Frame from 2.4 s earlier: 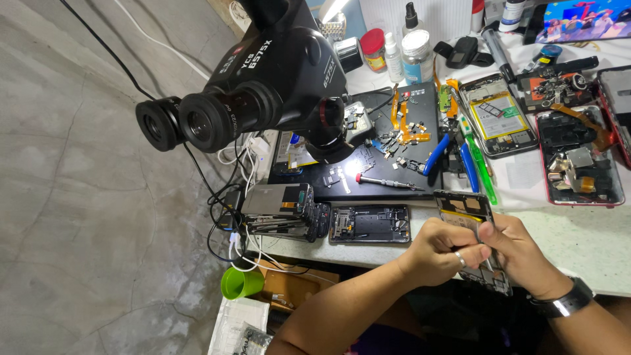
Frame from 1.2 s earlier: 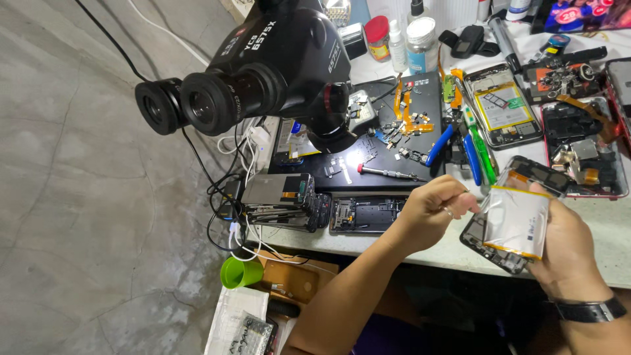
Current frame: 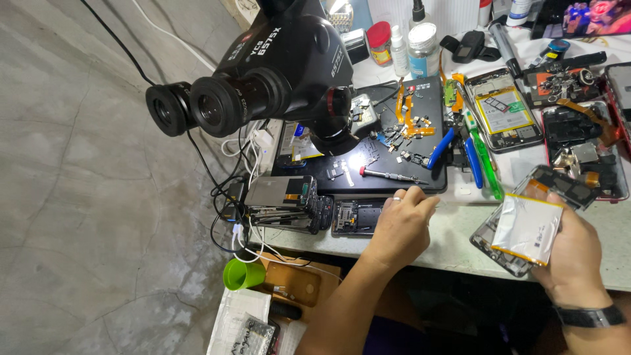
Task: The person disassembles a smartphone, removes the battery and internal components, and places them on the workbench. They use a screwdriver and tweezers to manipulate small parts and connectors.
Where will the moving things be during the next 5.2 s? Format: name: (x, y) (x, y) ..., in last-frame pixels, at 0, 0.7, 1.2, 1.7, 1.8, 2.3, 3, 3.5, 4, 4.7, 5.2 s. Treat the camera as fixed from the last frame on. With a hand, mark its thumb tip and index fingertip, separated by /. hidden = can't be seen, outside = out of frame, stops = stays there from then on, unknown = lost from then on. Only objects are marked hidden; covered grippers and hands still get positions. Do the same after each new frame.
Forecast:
smartphone frame with screen and orange flex cables: (532, 219) (529, 224) (528, 223) (516, 212) (499, 225) (464, 231) (478, 208) stops
silver phone battery with yellow edges: (527, 229) (518, 232) (494, 224) (467, 277) (458, 267) (436, 255) (467, 235) (478, 230) (482, 238) (484, 242) (465, 245)
left hand: (426, 215)/(437, 204) (474, 196)/(482, 174) (481, 223)/(470, 211) (451, 264)/(457, 244) (446, 252)/(449, 238) (436, 242)/(434, 231) (471, 263)/(472, 258) (468, 220)/(464, 213) (469, 230)/(467, 221) (477, 240)/(471, 231) (458, 226)/(453, 226)
right hand: (556, 198)/(530, 191) (546, 200)/(522, 195) (553, 199)/(531, 196) (545, 221)/(519, 211) (519, 236)/(494, 232) (507, 262)/(508, 231) (510, 235)/(494, 213) (502, 229)/(500, 213) (505, 226)/(501, 231) (494, 238)/(488, 231) (490, 246)/(480, 232)

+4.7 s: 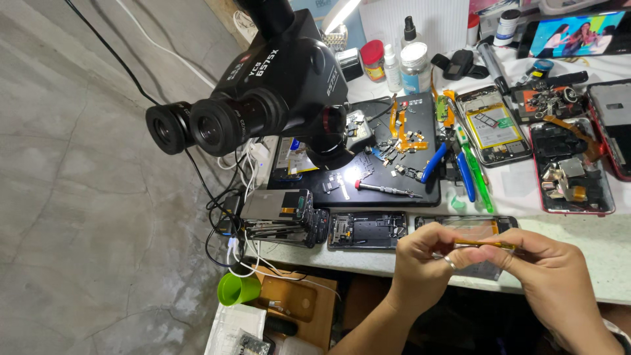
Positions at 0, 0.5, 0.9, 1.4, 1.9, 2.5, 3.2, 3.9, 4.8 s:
silver phone battery with yellow edges: (481, 256) (463, 259) (476, 260) (468, 259) (483, 261) (486, 262) (481, 252) (476, 235) (481, 241)
left hand: (474, 255)/(468, 246) (455, 241)/(450, 241) (470, 254)/(466, 242) (461, 249)/(460, 241) (476, 273)/(465, 272) (475, 276)/(466, 275) (471, 258)/(465, 255) (461, 245)/(457, 241) (455, 239)/(456, 232)
right hand: (491, 252)/(484, 245) (487, 261)/(477, 246) (486, 262)/(481, 247) (488, 264)/(480, 247) (498, 264)/(496, 261) (487, 283)/(483, 275) (478, 275)/(474, 264) (492, 243)/(489, 240) (475, 249)/(472, 237)

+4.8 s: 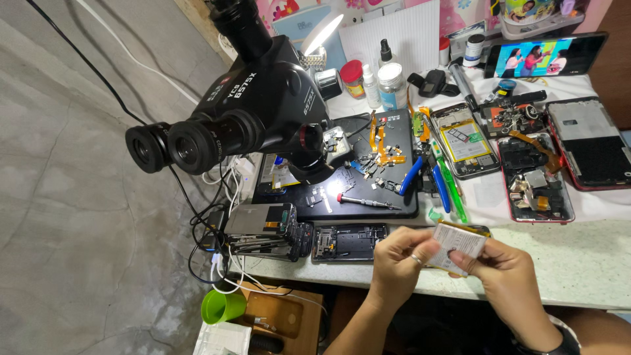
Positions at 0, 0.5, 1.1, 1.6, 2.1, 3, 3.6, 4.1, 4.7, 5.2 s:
smartphone frame with screen and orange flex cables: (434, 232) (434, 232) (434, 232) (434, 232) (434, 232) (435, 244) (439, 253) (433, 258) (421, 276) (425, 228)
silver phone battery with yellow edges: (458, 248) (437, 251) (459, 272) (471, 261) (233, 202) hidden hidden hidden hidden hidden
left hand: (433, 248)/(434, 241) (424, 240)/(421, 242) (447, 259)/(438, 264) (446, 273)/(450, 263) (244, 220)/(249, 218) (330, 221)/(329, 219) (419, 232)/(418, 234) (420, 268)/(408, 273) (447, 293)/(447, 291) (417, 234)/(422, 222)
right hand: (454, 257)/(450, 245) (450, 258)/(439, 253) (463, 258)/(456, 255) (484, 251)/(476, 249) (533, 244)/(518, 246) (464, 271)/(465, 250) (468, 275)/(469, 266) (471, 250)/(471, 234) (479, 268)/(481, 261) (472, 245)/(471, 228)

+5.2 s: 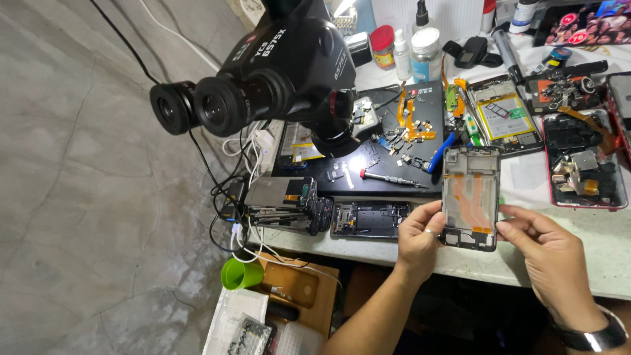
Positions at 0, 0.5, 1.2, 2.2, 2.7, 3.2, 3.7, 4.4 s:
smartphone frame with screen and orange flex cables: (470, 198) (474, 199) (476, 202) (483, 201) (498, 201) stops
left hand: (442, 213)/(449, 201) (447, 217)/(454, 204) (449, 219)/(456, 207) (456, 219)/(461, 204) (465, 223)/(456, 212) (461, 223)/(456, 213) stops
right hand: (502, 226)/(502, 210) (506, 218)/(503, 208) (512, 194)/(509, 192) (495, 220)/(491, 201) (504, 226)/(503, 207) (510, 229)/(507, 207) stops

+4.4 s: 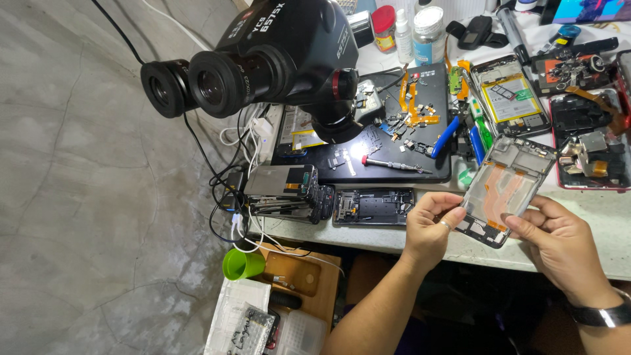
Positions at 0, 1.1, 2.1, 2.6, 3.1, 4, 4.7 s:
smartphone frame with screen and orange flex cables: (506, 191) (514, 206) (509, 197) (470, 175) (470, 176) (471, 178) (513, 215)
left hand: (461, 211)/(459, 200) (485, 219)/(477, 232) (481, 221)/(485, 202) (463, 202)/(463, 194) (466, 207)/(466, 197) (468, 208)/(466, 198) (473, 205)/(479, 192)
right hand: (516, 220)/(511, 196) (542, 220)/(590, 208) (539, 204)/(541, 192) (513, 218)/(505, 202) (512, 218)/(507, 209) (510, 220)/(506, 212) (493, 247)/(516, 224)

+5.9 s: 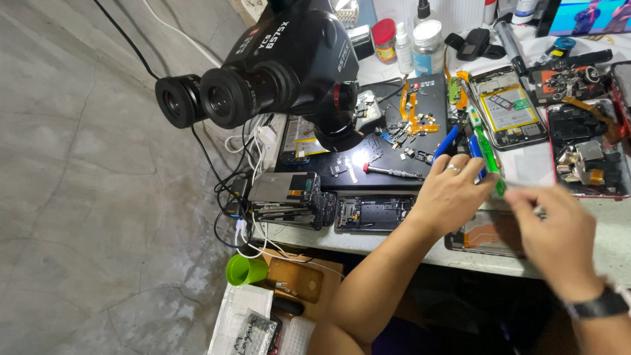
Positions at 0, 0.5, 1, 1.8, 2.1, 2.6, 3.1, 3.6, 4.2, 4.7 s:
blue-handled cutting pliers: (461, 144) (454, 123) (450, 109) (452, 114) stops
slim metal blade tool: hidden hidden hidden (542, 195) (473, 212) (414, 257) (413, 263) (424, 277) (429, 278) (433, 277)
left hand: (482, 190)/(492, 179) (461, 148)/(462, 138) (463, 150)/(465, 145) (492, 179)/(482, 150) (436, 210)/(426, 191) (428, 255)/(429, 242) (430, 260)/(430, 251) (440, 271)/(440, 263) (438, 274)/(443, 267) (439, 277)/(445, 271)
right hand: (512, 200)/(514, 199) (499, 170)/(499, 169) (502, 167)/(504, 164) (582, 215)/(582, 214) (539, 233)/(555, 224) (472, 259)/(471, 238) (470, 255)/(467, 240) stops

